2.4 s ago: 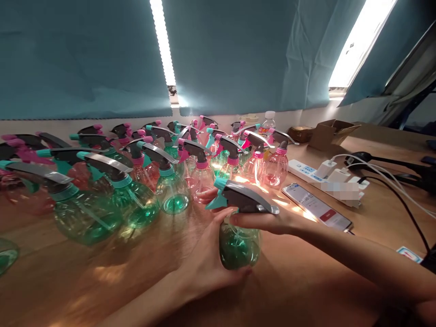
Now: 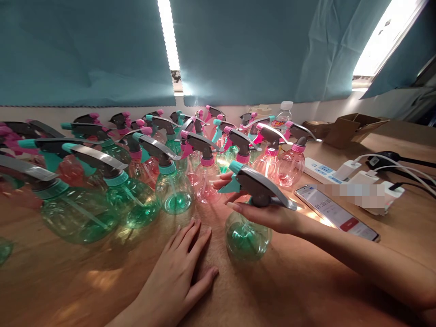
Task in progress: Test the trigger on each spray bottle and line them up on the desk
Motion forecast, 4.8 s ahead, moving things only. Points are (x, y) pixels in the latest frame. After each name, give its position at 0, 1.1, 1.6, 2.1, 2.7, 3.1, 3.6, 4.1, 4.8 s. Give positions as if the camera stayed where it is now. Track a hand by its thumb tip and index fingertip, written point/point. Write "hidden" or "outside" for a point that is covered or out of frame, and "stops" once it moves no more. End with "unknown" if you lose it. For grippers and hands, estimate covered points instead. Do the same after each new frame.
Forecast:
right hand: (229, 208)/(216, 180) (232, 206)/(216, 184) (231, 206)/(221, 194) unknown

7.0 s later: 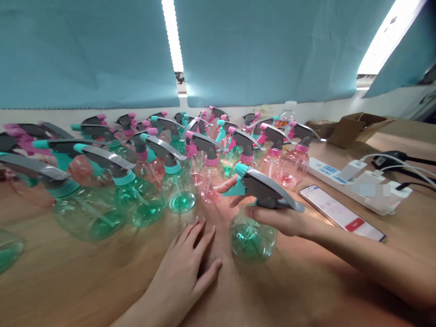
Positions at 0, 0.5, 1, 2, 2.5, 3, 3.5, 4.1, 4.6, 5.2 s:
green spray bottle with grey and teal trigger head: hidden (254, 221) (255, 222) (254, 221) (254, 221) (256, 223) (255, 223) (243, 236) (143, 320) (29, 289)

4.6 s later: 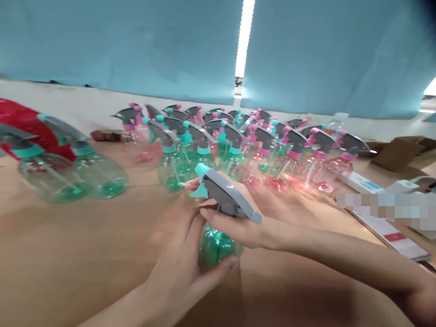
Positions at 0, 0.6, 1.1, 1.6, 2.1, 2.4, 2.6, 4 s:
green spray bottle with grey and teal trigger head: (221, 232) (144, 200) (140, 173) (140, 170) (137, 167) stops
green spray bottle with grey and teal trigger head: (173, 163) (173, 163) (170, 165) (170, 166) (184, 206) (226, 223) (259, 228) (290, 202)
left hand: (230, 253)/(222, 207) (141, 210)/(127, 191) (139, 181)/(127, 162) (139, 176)/(124, 159) (188, 232)/(170, 192) (237, 256)/(224, 206) (281, 260)/(264, 209) (262, 230)/(264, 202)
right hand: (208, 216)/(190, 192) (140, 174)/(150, 153) (158, 143)/(165, 129) (162, 142)/(163, 135) (173, 179)/(171, 167) (234, 215)/(228, 195) (285, 233)/(269, 190) (293, 174)/(297, 176)

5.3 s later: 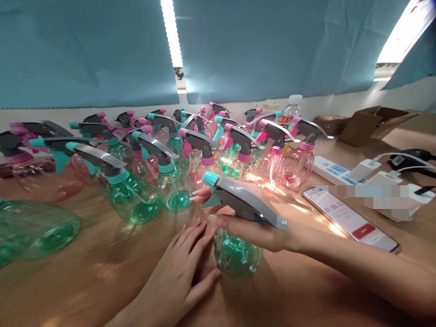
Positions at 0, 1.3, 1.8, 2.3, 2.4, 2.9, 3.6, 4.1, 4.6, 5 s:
right hand: (215, 223)/(202, 209) (216, 218)/(231, 223) (210, 221)/(198, 225) (211, 219)/(199, 202) (211, 219)/(197, 203) (212, 226)/(192, 205) (229, 221)/(212, 218) (226, 222)/(190, 207) (214, 222)/(191, 201) (213, 224)/(191, 201)

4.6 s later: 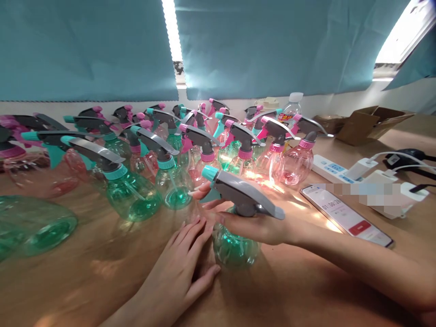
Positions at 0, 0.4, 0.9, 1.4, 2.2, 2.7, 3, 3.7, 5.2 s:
right hand: (215, 217)/(192, 197) (214, 219)/(191, 196) (212, 222)/(198, 193) (212, 225)/(193, 200) (215, 221)/(191, 204) (219, 218)/(210, 212) (218, 217)/(201, 201) (219, 214)/(197, 202) (210, 224)/(200, 189)

